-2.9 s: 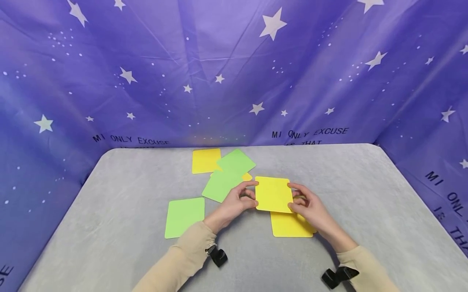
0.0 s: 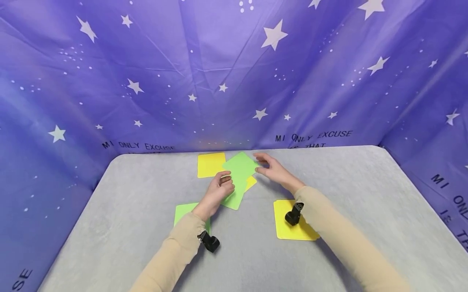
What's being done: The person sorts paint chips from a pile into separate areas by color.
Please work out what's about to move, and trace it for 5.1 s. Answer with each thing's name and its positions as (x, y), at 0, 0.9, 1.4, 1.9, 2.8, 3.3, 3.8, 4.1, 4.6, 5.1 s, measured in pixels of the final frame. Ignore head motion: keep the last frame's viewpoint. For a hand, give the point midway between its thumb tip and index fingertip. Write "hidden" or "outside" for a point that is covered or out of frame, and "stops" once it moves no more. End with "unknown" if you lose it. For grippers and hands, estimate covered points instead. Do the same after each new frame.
green square paint chip: (241, 167) (249, 177) (252, 182) (250, 191) (226, 202) (208, 209) (195, 216) (192, 220) (194, 221) (200, 226)
left hand: (235, 180) (234, 181) (236, 184) (236, 193) (212, 205) (193, 212) (179, 220) (175, 223) (179, 217) (196, 209)
right hand: (259, 162) (267, 172) (271, 180) (268, 188) (243, 202) (225, 209) (211, 217) (209, 220) (213, 219) (230, 208)

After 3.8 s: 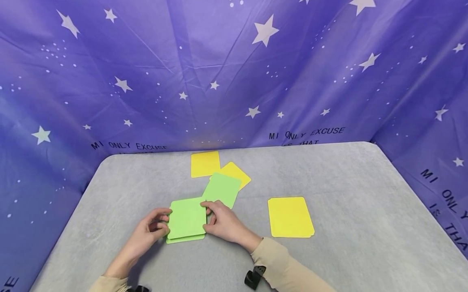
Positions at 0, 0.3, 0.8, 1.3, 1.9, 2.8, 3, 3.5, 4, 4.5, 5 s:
green square paint chip: (187, 217) (185, 221) (187, 223) (193, 233) stops
green square paint chip: (221, 190) (221, 190) (221, 190) (221, 190) (225, 190) (235, 191) (237, 191) (235, 195) (226, 201) (213, 207) (198, 212)
left hand: (172, 220) (168, 224) (172, 218) (189, 209) (205, 193) (216, 191) (217, 192) (219, 196) (211, 202) (200, 208) (185, 213)
right hand: (205, 217) (202, 220) (207, 219) (223, 208) (241, 197) (247, 193) (249, 192) (249, 194) (239, 201) (227, 205) (213, 211)

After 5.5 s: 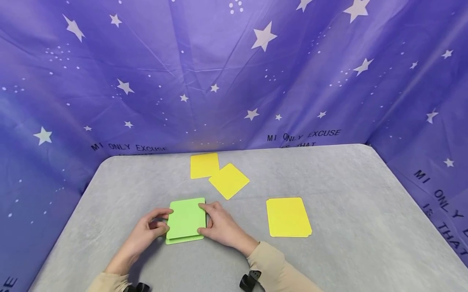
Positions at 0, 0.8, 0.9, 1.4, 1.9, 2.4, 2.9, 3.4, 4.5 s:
yellow square paint chip: (229, 181) (229, 181) (229, 181) (229, 181) (229, 181) (229, 181) (238, 179) (240, 183) (255, 192)
left hand: (173, 220) (169, 224) (169, 224) (173, 218) (193, 211) (216, 199) (224, 191) (221, 190) (237, 195)
right hand: (201, 219) (200, 225) (201, 225) (206, 220) (222, 204) (240, 186) (246, 174) (251, 177) (267, 189)

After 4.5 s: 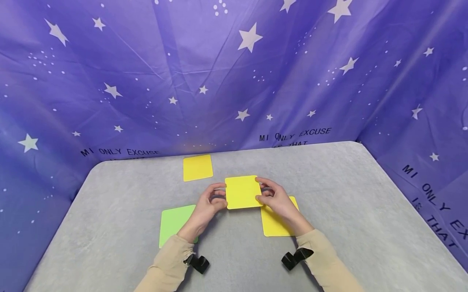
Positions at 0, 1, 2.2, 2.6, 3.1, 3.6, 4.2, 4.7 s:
yellow square paint chip: (244, 192) (263, 196) (277, 203) stops
left hand: (230, 196) (251, 201) (268, 212) (266, 214) (252, 213) (238, 200) (213, 184) (192, 178)
right hand: (260, 189) (280, 197) (296, 208) (297, 211) (295, 209) (286, 200) (259, 191) (236, 180)

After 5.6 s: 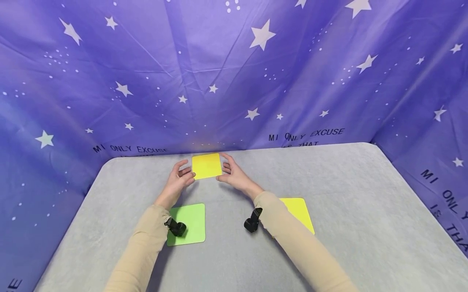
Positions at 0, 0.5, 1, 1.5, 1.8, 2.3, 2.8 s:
yellow square paint chip: (207, 165) (211, 172) (217, 176) (225, 179) (232, 182) (249, 188) (267, 195)
left hand: (192, 168) (195, 172) (203, 178) (212, 180) (219, 182) (236, 187) (253, 193)
right hand: (222, 166) (228, 167) (235, 171) (241, 175) (246, 179) (263, 185) (280, 191)

